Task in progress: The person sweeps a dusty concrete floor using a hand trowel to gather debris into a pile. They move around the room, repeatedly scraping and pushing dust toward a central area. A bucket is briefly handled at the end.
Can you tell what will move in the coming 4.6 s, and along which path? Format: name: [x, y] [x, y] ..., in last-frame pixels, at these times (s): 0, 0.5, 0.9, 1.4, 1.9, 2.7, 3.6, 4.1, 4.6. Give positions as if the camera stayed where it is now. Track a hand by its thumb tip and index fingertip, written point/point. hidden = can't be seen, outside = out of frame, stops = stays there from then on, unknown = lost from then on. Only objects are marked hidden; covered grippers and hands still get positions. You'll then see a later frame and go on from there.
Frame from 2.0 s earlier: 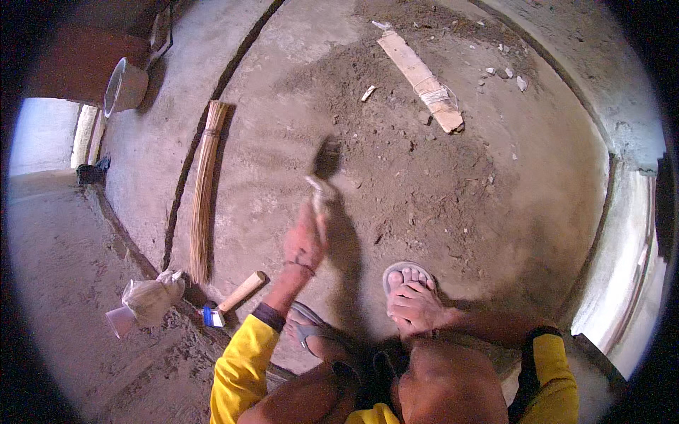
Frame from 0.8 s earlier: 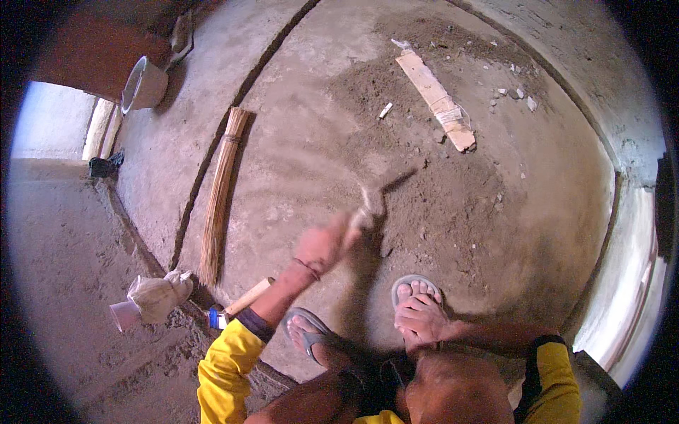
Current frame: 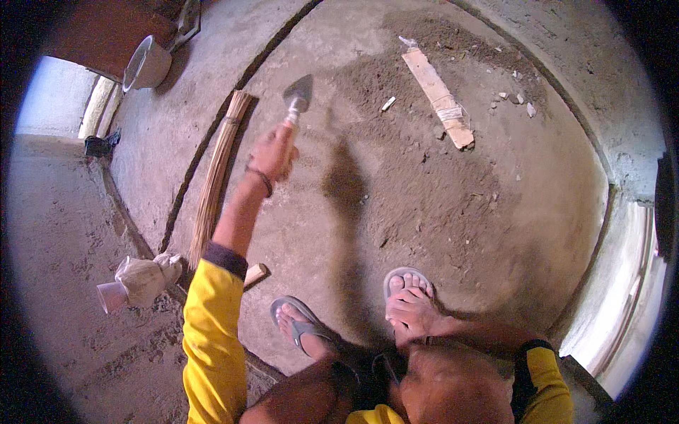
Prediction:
metal hand trowel with wooden handle: [295, 108] [330, 179] [353, 202] [299, 136] [300, 123] [360, 171] [352, 231] [322, 213] [286, 215]
left hand: [292, 132]/[295, 143] [310, 191]/[314, 199] [322, 215]/[321, 220] [298, 165]/[301, 174] [295, 144]/[301, 157] [344, 181]/[338, 192] [336, 262]/[327, 248] [311, 246]/[307, 248] [305, 248]/[294, 239]
right hand: [394, 319]/[390, 312] [394, 320]/[392, 314] [395, 321]/[393, 316] [394, 323]/[391, 318] [393, 322]/[389, 317] [394, 322]/[391, 316] [392, 323]/[388, 316] [386, 321]/[386, 314] [350, 299]/[353, 296]

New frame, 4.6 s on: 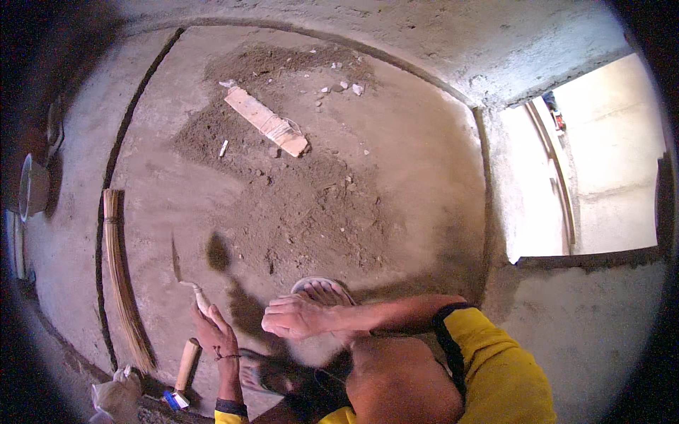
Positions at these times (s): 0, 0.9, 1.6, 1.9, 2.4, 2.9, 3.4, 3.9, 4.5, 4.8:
metal hand trowel with wooden handle: [187, 283] [327, 217] [356, 107] [356, 107] [365, 126] [414, 90] [362, 117] [419, 98] [399, 95] [376, 136]
cardboard strip wound with white string: [267, 121] [267, 121] [261, 116] [248, 103] [165, 254] [261, 291] [269, 285] stops
left hand: [216, 304]/[205, 301] [344, 272]/[339, 259] [288, 129]/[250, 136] [261, 116]/[236, 125] [178, 262]/[166, 285] [306, 309]/[284, 313] [410, 288]/[403, 279] [414, 284]/[404, 275] [417, 281]/[405, 270] [417, 288]/[409, 275]
right hand: [273, 328]/[274, 325] [332, 248]/[332, 252] [344, 112]/[345, 125] [351, 118]/[351, 132] [355, 138]/[355, 151] [414, 100]/[412, 99] [383, 131]/[381, 124] [423, 108]/[423, 104] [405, 106]/[403, 100] [395, 142]/[388, 132]

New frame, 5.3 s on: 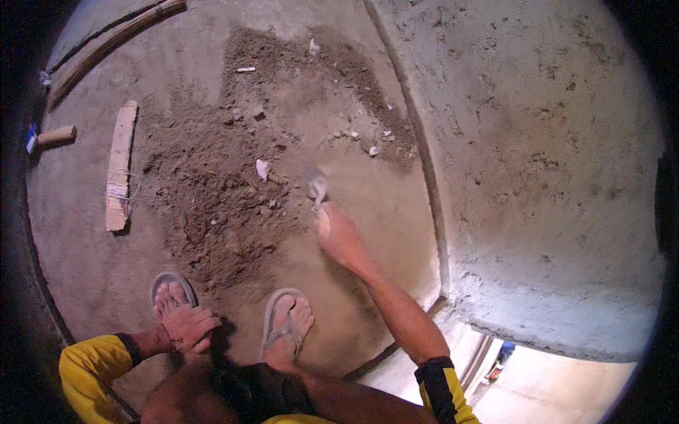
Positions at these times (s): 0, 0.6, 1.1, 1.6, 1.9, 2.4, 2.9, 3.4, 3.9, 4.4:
metal hand trowel with wooden handle: [318, 194] [420, 255] [422, 231] [309, 218] [426, 268] [382, 241] [317, 234] [403, 302] [399, 263] [350, 245]
right hand: [320, 222]/[328, 209] [411, 263]/[413, 259] [415, 237]/[413, 240] [319, 252]/[324, 242] [414, 272]/[417, 270] [373, 260]/[377, 259] [315, 262]/[325, 252] [396, 304]/[395, 304] [384, 275]/[384, 279] [342, 273]/[349, 265]

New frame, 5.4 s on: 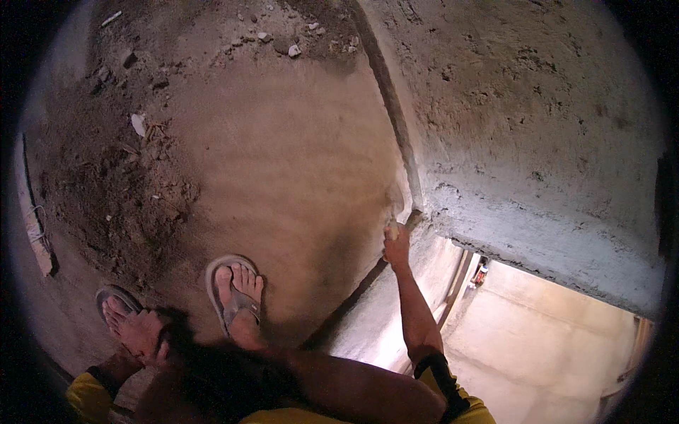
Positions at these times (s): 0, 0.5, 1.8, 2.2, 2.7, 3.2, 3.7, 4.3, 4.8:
metal hand trowel with wooden handle: [394, 214] [409, 212] [370, 150] [246, 180] [282, 149] [327, 107] [338, 139] [247, 191] [264, 184]
left hand: [164, 345]/[161, 321] [166, 347]/[165, 322] [169, 345]/[169, 321] [170, 348]/[171, 325] [176, 358]/[174, 334] [169, 347]/[164, 323] [180, 355]/[176, 332] [172, 351]/[173, 325] [170, 345]/[168, 314]
right hand: [386, 228]/[390, 225] [409, 212]/[404, 213] [363, 169]/[368, 162] [258, 215]/[267, 200] [276, 179]/[286, 161] [316, 124]/[318, 125] [333, 164]/[344, 143] [262, 233]/[268, 210] [267, 224]/[275, 205]

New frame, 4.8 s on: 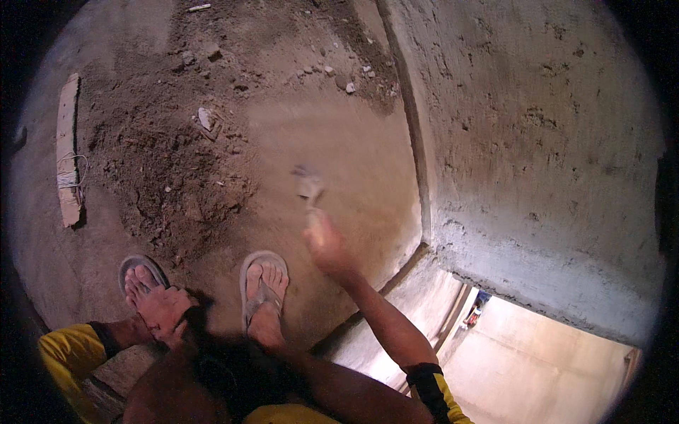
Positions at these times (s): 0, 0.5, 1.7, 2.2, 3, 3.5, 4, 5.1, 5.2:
metal hand trowel with wooden handle: [311, 196] [381, 244] [358, 152] [377, 195] [379, 255] [332, 277] [328, 288] [317, 265] [339, 257]
right hand: [308, 230]/[316, 216] [374, 249]/[375, 247] [348, 170]/[348, 174] [362, 216]/[374, 202] [359, 277]/[365, 270] [320, 306]/[323, 295] [308, 305]/[307, 300] [306, 295]/[305, 290] [319, 287]/[317, 284]

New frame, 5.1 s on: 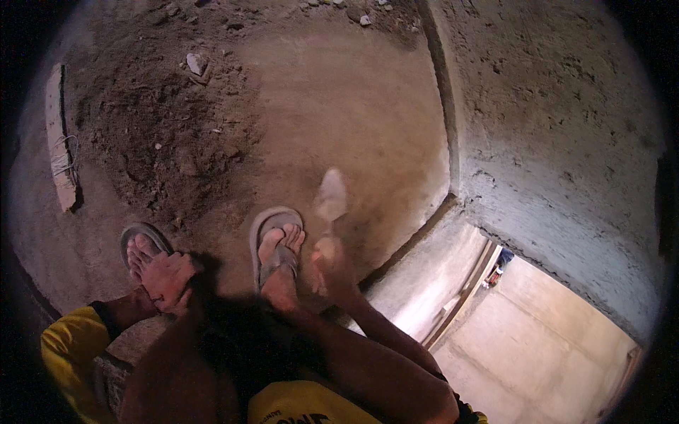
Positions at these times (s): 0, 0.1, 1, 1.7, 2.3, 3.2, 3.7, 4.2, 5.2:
metal hand trowel with wooden handle: [331, 215] [356, 205] [339, 171] [306, 126] [327, 218] [349, 159] [299, 211] [233, 248] [248, 179]
left hand: [184, 298]/[192, 272] [184, 296]/[194, 270] [189, 297]/[196, 274] [194, 304]/[199, 278] [192, 296]/[196, 269] [192, 297]/[190, 270] [195, 297]/[195, 280] [197, 302]/[199, 291] [196, 290]/[192, 276]
right hand: [319, 250]/[319, 243] [334, 240]/[332, 236] [328, 207]/[333, 200] [315, 166]/[322, 150] [314, 242]/[322, 233] [328, 182]/[332, 181] [319, 234]/[320, 221] [242, 240]/[252, 232] [273, 171]/[290, 166]

